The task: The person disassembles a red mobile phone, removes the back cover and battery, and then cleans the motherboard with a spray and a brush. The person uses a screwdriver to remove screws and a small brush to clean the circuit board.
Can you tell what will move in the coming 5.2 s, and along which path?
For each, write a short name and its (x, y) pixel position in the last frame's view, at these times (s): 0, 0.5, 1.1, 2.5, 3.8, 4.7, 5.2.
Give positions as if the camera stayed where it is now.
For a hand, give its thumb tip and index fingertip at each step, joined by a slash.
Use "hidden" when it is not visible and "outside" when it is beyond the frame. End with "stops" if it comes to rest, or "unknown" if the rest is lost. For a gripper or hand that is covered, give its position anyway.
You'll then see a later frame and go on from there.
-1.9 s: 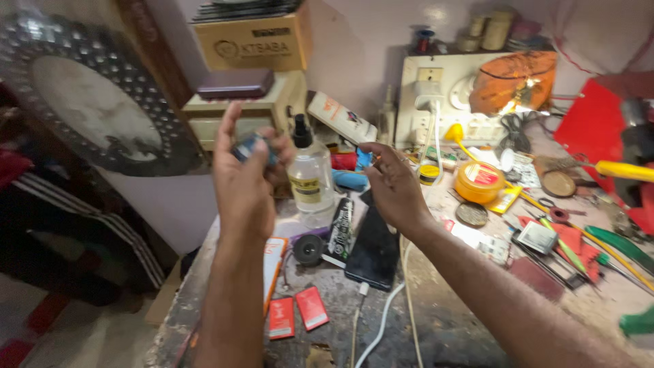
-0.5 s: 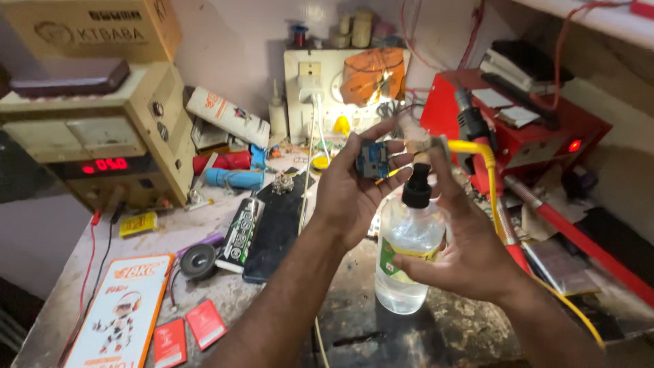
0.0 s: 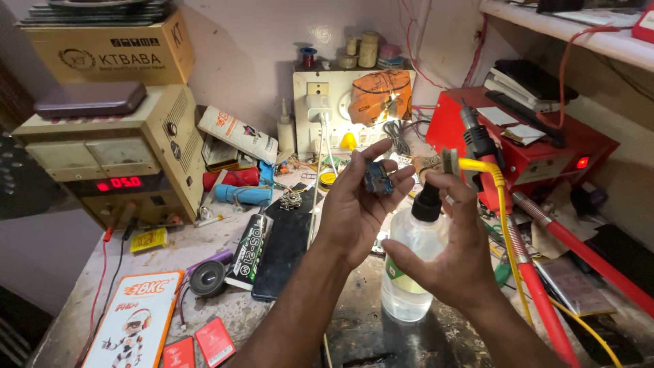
small blue circuit board: (377, 178) (371, 176) (360, 209) (360, 232) (334, 227) (348, 214) (361, 223)
metal tweezers: hidden hidden hidden hidden hidden (442, 223) (434, 165)
small silver metal shield plate: hidden hidden hidden hidden (333, 232) (345, 214) (363, 223)
left hand: (350, 153)/(386, 145) (331, 155)/(381, 159) (349, 195)/(364, 187) (339, 206)/(373, 235) (322, 222)/(328, 206) (346, 228)/(334, 193) (368, 244)/(364, 203)
right hand: (390, 245)/(431, 176) (399, 258)/(452, 188) (436, 257)/(439, 240) (371, 232)/(380, 224) (440, 252)/(448, 250) (466, 245)/(464, 238) (430, 198)/(423, 193)

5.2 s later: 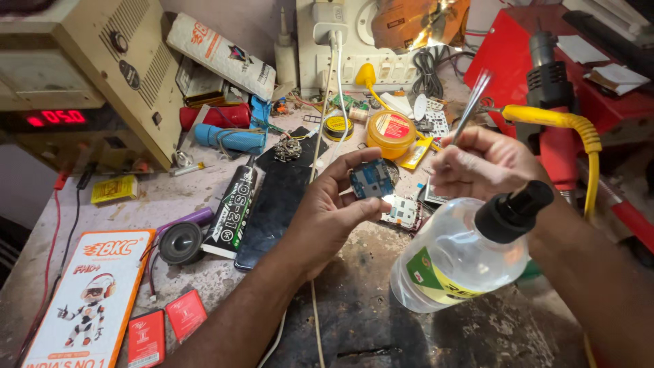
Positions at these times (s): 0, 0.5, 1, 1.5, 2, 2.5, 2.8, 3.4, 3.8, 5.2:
small blue circuit board: (372, 179) (373, 178) (350, 167) (350, 242) (347, 244) (338, 235) (329, 231) (291, 202) (296, 198) (356, 96)
clear spray bottle with black nozzle: (460, 258) (460, 258) (460, 258) (460, 258) (460, 258) (460, 258) (460, 258) (460, 258) (460, 258) (417, 229)
metal tweezers: (468, 112) (457, 125) (438, 213) (410, 337) (423, 330) (382, 324) (379, 316) (354, 276) (555, 308) hidden
small silver metal shield plate: (374, 179) (368, 178) (360, 208) (350, 246) (349, 250) (340, 237) (339, 238) (336, 240) stops
left hand: (378, 204)/(377, 155) (391, 202)/(368, 157) (390, 178)/(363, 148) (388, 262)/(360, 187) (372, 265)/(362, 205) (359, 246)/(356, 209) (356, 247)/(346, 207) (327, 212)/(292, 168) (327, 219)/(294, 160) (348, 66)/(372, 62)
right hand: (457, 153)/(448, 147) (430, 137)/(417, 132) (560, 223)/(543, 209) (377, 296)/(386, 296) (374, 292)/(377, 278) (354, 285)/(351, 272) (345, 269)/(345, 254) (357, 253)/(346, 218) (463, 289)/(473, 272) (371, 208)/(423, 112)

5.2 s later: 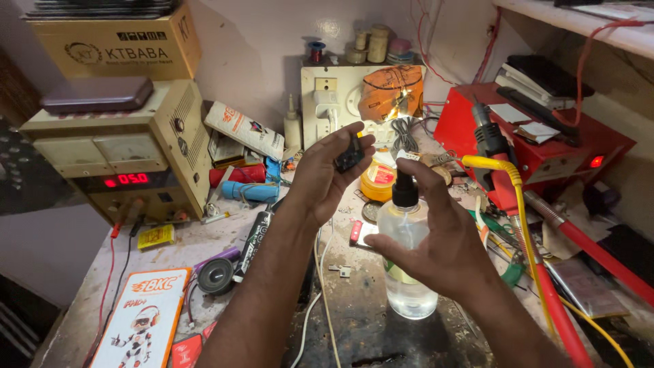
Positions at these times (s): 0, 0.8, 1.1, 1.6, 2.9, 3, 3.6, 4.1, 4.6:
small blue circuit board: (349, 154) (352, 159) (355, 163) (352, 160) (352, 156) (347, 158) (350, 158) (350, 159) (362, 149)
left hand: (341, 132)/(360, 128) (336, 139)/(362, 134) (351, 134)/(356, 143) (337, 154)/(351, 136) (353, 150)/(350, 140) (345, 151)/(344, 142) (332, 131)/(372, 130) (340, 142)/(345, 144) (369, 148)/(366, 128)
right hand: (369, 243)/(402, 162) (355, 216)/(371, 147) (357, 217)/(379, 149) (360, 211)/(383, 148) (365, 216)/(392, 151) (367, 217)/(394, 145) (361, 220)/(383, 154) (367, 218)/(392, 155) (369, 216)/(393, 149)

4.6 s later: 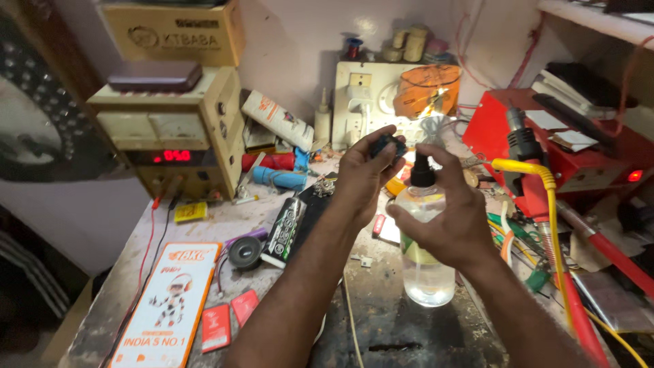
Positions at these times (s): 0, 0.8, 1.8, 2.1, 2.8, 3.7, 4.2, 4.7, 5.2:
small blue circuit board: (388, 147) (390, 168) (389, 171) (389, 171) (383, 181) (382, 181) (388, 182) (376, 212) (373, 210)
clear spray bottle with black nozzle: (425, 242) (236, 190) (233, 185) stops
clear plastic bottle cap: hidden hidden (249, 89) (228, 120) (213, 115) (202, 119) stops
white and orange toothbrush: (507, 237) (507, 237) (507, 237) (507, 237) (507, 237) (507, 237) (507, 237) (501, 231) (418, 239)
left hand: (395, 146)/(394, 127) (409, 157)/(399, 153) (380, 158)/(401, 154) (391, 153)/(393, 144) (378, 170)/(380, 155) (384, 183)/(384, 164) (392, 184)/(388, 176) (377, 206)/(381, 196) (336, 181)/(380, 187)
right hand: (392, 212)/(421, 148) (198, 179)/(225, 107) (244, 102)/(258, 81) (223, 134)/(220, 113) (203, 151)/(204, 108) (194, 156)/(203, 117) (438, 215)/(436, 202) (497, 246)/(506, 224) (428, 271)/(424, 245)

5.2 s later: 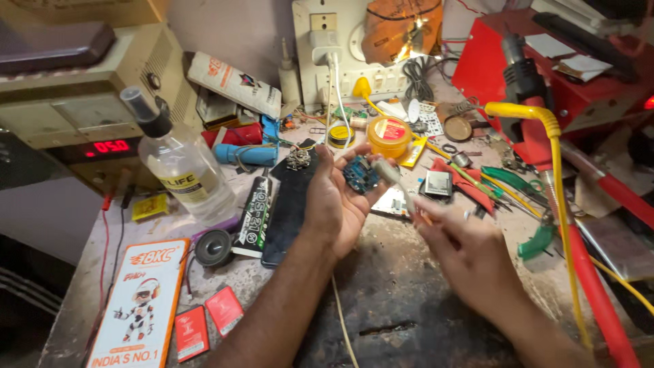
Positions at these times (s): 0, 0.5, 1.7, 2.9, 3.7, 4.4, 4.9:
small blue circuit board: (360, 174) (374, 183) (361, 183) (350, 174) (369, 182) (378, 190) (376, 185)
white and orange toothbrush: (409, 202) (386, 199) (371, 207) (379, 208) (396, 187) (404, 194) (408, 196)
left hand: (315, 147)/(365, 147) (301, 149)/(373, 156) (306, 158)/(360, 148) (312, 148)/(345, 145) (370, 190)/(374, 149) (384, 200)/(389, 150) (378, 199)/(357, 134)
right hand: (423, 230)/(417, 203) (400, 236)/(389, 205) (389, 236)/(377, 202) (396, 241)/(389, 211) (409, 227)/(401, 194) (411, 235)/(406, 200) (408, 228)/(406, 206)

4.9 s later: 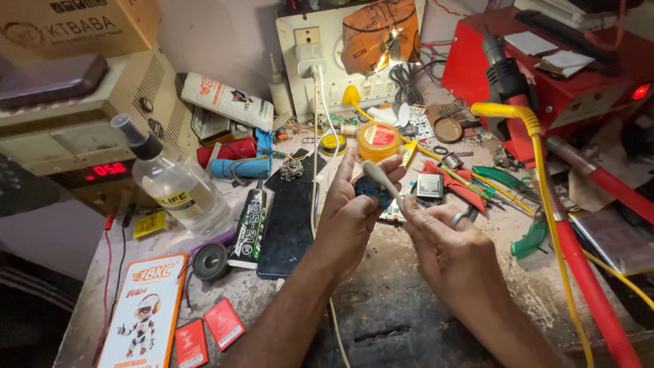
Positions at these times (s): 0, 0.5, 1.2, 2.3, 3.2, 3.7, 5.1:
small blue circuit board: (372, 190) (366, 191) (368, 192) (361, 183) (332, 206) (344, 213) (336, 213)
white and orange toothbrush: (399, 200) (393, 203) (397, 195) (392, 204) (359, 225) (369, 222) (359, 222)
left hand: (373, 204)/(351, 141) (365, 191)/(339, 138) (361, 176)/(372, 152) (362, 179)/(359, 165) (292, 164)/(321, 147) (284, 171)/(329, 145) (257, 181)/(308, 147)
right hand: (405, 231)/(401, 209) (405, 239)/(402, 206) (408, 227)/(401, 196) (404, 239)/(394, 206) (378, 259)/(369, 226) (391, 267)/(376, 232) (381, 268)/(366, 244)

